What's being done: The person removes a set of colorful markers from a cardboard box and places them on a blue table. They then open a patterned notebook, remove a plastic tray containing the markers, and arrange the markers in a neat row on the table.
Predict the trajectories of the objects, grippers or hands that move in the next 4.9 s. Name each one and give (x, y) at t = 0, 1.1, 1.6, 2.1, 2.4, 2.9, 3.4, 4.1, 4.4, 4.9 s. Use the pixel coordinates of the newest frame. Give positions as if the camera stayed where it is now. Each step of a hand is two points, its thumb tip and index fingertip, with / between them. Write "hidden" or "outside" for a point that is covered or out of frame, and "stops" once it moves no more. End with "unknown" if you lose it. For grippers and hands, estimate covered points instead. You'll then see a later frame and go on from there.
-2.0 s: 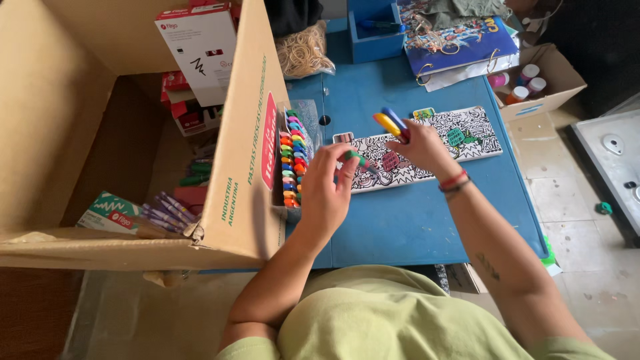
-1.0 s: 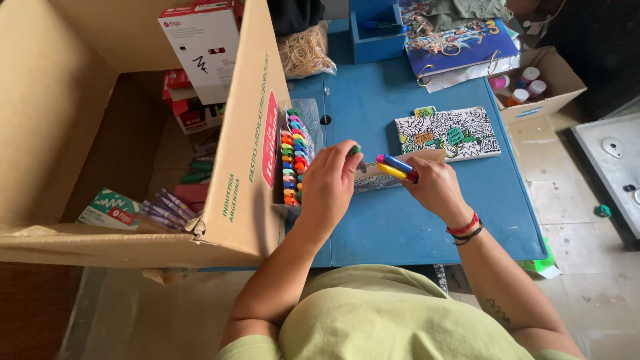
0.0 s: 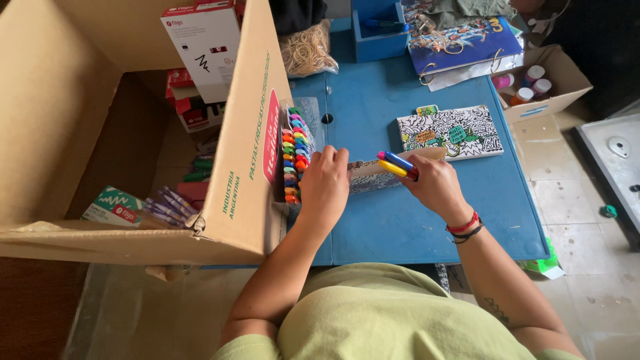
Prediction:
yellow-capped marker: (396, 170) (387, 163) (358, 162) hidden hidden hidden hidden hidden hidden hidden
pink-capped marker: (384, 157) (396, 167) (388, 158) (390, 154) (395, 153) (415, 151) (372, 175) (373, 163) (359, 171) hidden
blue-capped marker: (402, 163) (403, 164) (403, 164) (406, 162) (411, 161) (430, 158) (390, 180) (421, 160) stops
doodle-patterned card sleeve with pink label: (388, 173) (389, 174) (386, 174) (388, 173) (388, 171) (390, 169) (400, 167) (393, 175) stops
left hand: (345, 171)/(343, 158) (385, 163)/(374, 156) (357, 158)/(358, 147) (347, 170)/(357, 171) (347, 174)/(355, 174) (353, 172)/(361, 165) (370, 167)/(372, 153) (362, 161)/(357, 150) (360, 168)/(353, 163) (371, 182)/(364, 171)
right hand: (403, 180)/(411, 173) (397, 180)/(408, 174) (397, 178)/(410, 176) (397, 175)/(410, 175) (403, 176)/(414, 174) (421, 167)/(418, 163) (383, 188)/(377, 186) (411, 173)/(423, 180) stops

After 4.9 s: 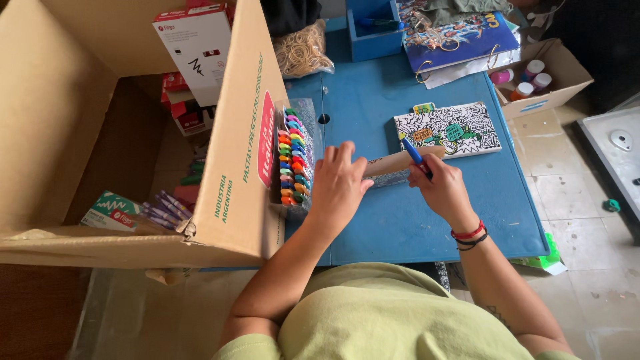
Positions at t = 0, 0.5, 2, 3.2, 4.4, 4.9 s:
blue-capped marker: (416, 157) (391, 173) hidden (363, 174) (363, 173) (366, 167)
doodle-patterned card sleeve with green label: (448, 130) (448, 130) (448, 130) (441, 132) (433, 130) (478, 206)
left hand: (367, 180)/(360, 169) (382, 173)/(375, 156) (374, 176)/(374, 180) (354, 173)/(367, 150) (360, 175)/(367, 155) (358, 170)/(369, 151)
right hand: (409, 168)/(417, 174) (386, 186)/(389, 184) (415, 169)/(414, 168) (461, 140)/(502, 129) (460, 131)/(481, 127) (535, 194)/(527, 181)

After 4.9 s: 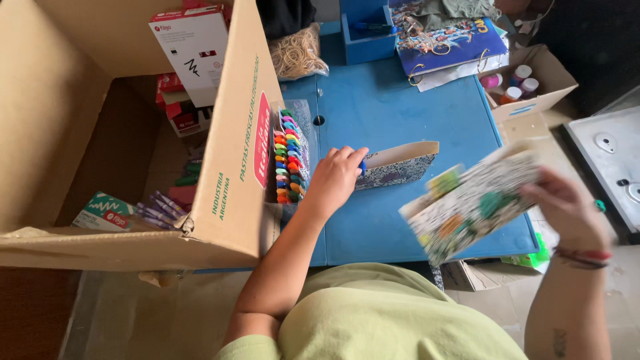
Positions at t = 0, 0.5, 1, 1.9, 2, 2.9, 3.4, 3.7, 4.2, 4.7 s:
pink-capped marker: hidden hidden (356, 169) (358, 171) (361, 175) hidden hidden hidden (373, 183) (376, 180)
blue-capped marker: (362, 166) (358, 160) (367, 161) (371, 165) (370, 164) (374, 175) (383, 185) (382, 184) (381, 183) (384, 179)
doodle-patterned card sleeve with pink label: (394, 167) (389, 161) (402, 157) (412, 160) (413, 161) (414, 170) (414, 174) (417, 176) (413, 179) (418, 175)
doodle-patterned card sleeve with green label: (472, 203) (386, 212) (390, 206) (411, 201) (411, 200) (410, 198) (414, 198) (418, 196) stops
left hand: (355, 169)/(365, 150) (348, 151)/(361, 150) (354, 146)/(370, 150) (356, 148)/(373, 152) (358, 149)/(374, 153) (368, 168)/(381, 171) (383, 195)/(385, 179) (380, 205)/(387, 187) (389, 200)/(338, 157) (389, 202)/(358, 172)
right hand: (526, 191)/(518, 178) (425, 209)/(427, 200) (432, 208)/(435, 199) (459, 206)/(466, 195) (455, 205)/(463, 194) (445, 205)/(453, 198) (448, 200)/(459, 195) (433, 197)/(461, 176) (426, 199)/(454, 176) (431, 202)/(459, 170)

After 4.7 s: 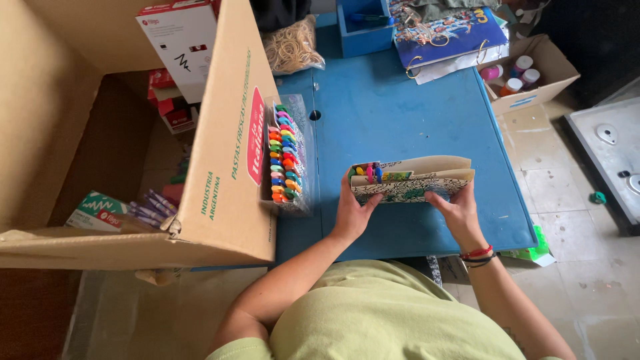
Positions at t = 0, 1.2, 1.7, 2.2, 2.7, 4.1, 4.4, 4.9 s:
doodle-patterned card sleeve with pink label: (412, 167) (407, 153) (401, 178) hidden hidden hidden hidden hidden
doodle-patterned card sleeve with green label: (413, 187) (404, 162) (398, 186) hidden hidden hidden hidden hidden
left hand: (383, 195)/(352, 166) (263, 236)/(255, 219) (254, 242)/(248, 226) (290, 251)/(291, 241) (310, 267)/(314, 259) (284, 223)/(254, 202) (285, 219)/(251, 196) (295, 212)/(255, 197)
right hand: (426, 194)/(454, 161) (434, 171)/(441, 167) (419, 198)/(413, 189) (496, 171)/(485, 169) (327, 188)/(314, 194) (295, 160)/(291, 166) (300, 156)/(274, 143) (299, 154)/(282, 163)

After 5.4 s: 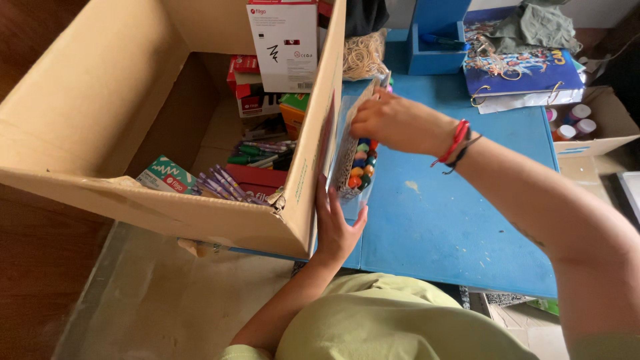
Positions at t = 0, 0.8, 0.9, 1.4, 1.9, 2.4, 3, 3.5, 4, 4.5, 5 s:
patterned pack of colorful markers: (363, 140) (498, 186) (494, 189) (503, 182) (508, 185) (513, 185) (514, 178) (496, 185) (490, 193) (482, 204) (467, 211)
dark green-capped marker: hidden hidden hidden (419, 190) (420, 201) (420, 201) (418, 210) (416, 209) (416, 208) (439, 190) (487, 170)
orange-capped marker: hidden (446, 177) (436, 181) (430, 191) (431, 202) (433, 202) (430, 211) (427, 211) (426, 210) (425, 209) (406, 227)
teal-capped marker: hidden (452, 176) (443, 181) (435, 194) (436, 205) (438, 205) (436, 214) (434, 213) (433, 212) (432, 211) (413, 227)
left hand: (364, 203)/(331, 186) (441, 222)/(409, 179) (438, 213)/(405, 169) (423, 206)/(408, 175) (422, 211)/(411, 193) (427, 211)/(414, 186) (421, 223)/(409, 196) (411, 208)/(411, 200) (418, 219)/(407, 195) (413, 220)/(408, 199) (394, 233)/(388, 215)
right hand: (368, 133)/(362, 137) (492, 171)/(494, 170) (482, 183)/(485, 178) (521, 186)/(509, 175) (527, 195)/(526, 189) (512, 217)/(509, 196) (506, 212)/(510, 200) (415, 195)/(415, 189) (411, 216)/(420, 203) (443, 191)/(445, 174) (486, 143)/(487, 137)

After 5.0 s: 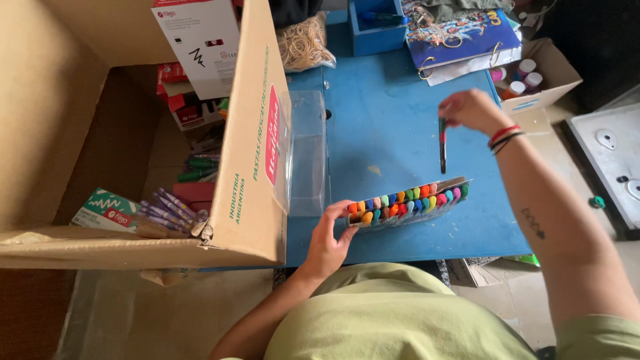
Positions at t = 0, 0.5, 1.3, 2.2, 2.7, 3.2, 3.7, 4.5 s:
patterned pack of colorful markers: (408, 204) (408, 204) (413, 204) (407, 213) (412, 212) (412, 207) (425, 202) (420, 206)
dark green-capped marker: (442, 144) (435, 157) (435, 157) (435, 157) (416, 163) (402, 159) stops
orange-capped marker: (367, 218) (364, 215) (363, 216) (421, 157) (410, 160) (395, 158) stops
teal-capped marker: (376, 216) (374, 212) hidden (370, 223) (376, 222) (378, 217) (381, 211) (386, 153)
left hand: (358, 225)/(349, 208) (357, 224)/(349, 208) (359, 226)/(350, 202) (352, 231)/(348, 207) (357, 232)/(354, 207) (359, 228)/(356, 201) (367, 219)/(367, 195) (364, 223)/(367, 202)
right hand: (438, 116)/(438, 109) (435, 122)/(441, 111) (358, 220)/(374, 218) (412, 129)/(420, 139) (397, 162)/(416, 140) (426, 127)/(433, 120) (374, 216)/(386, 206) (379, 124)/(390, 132)

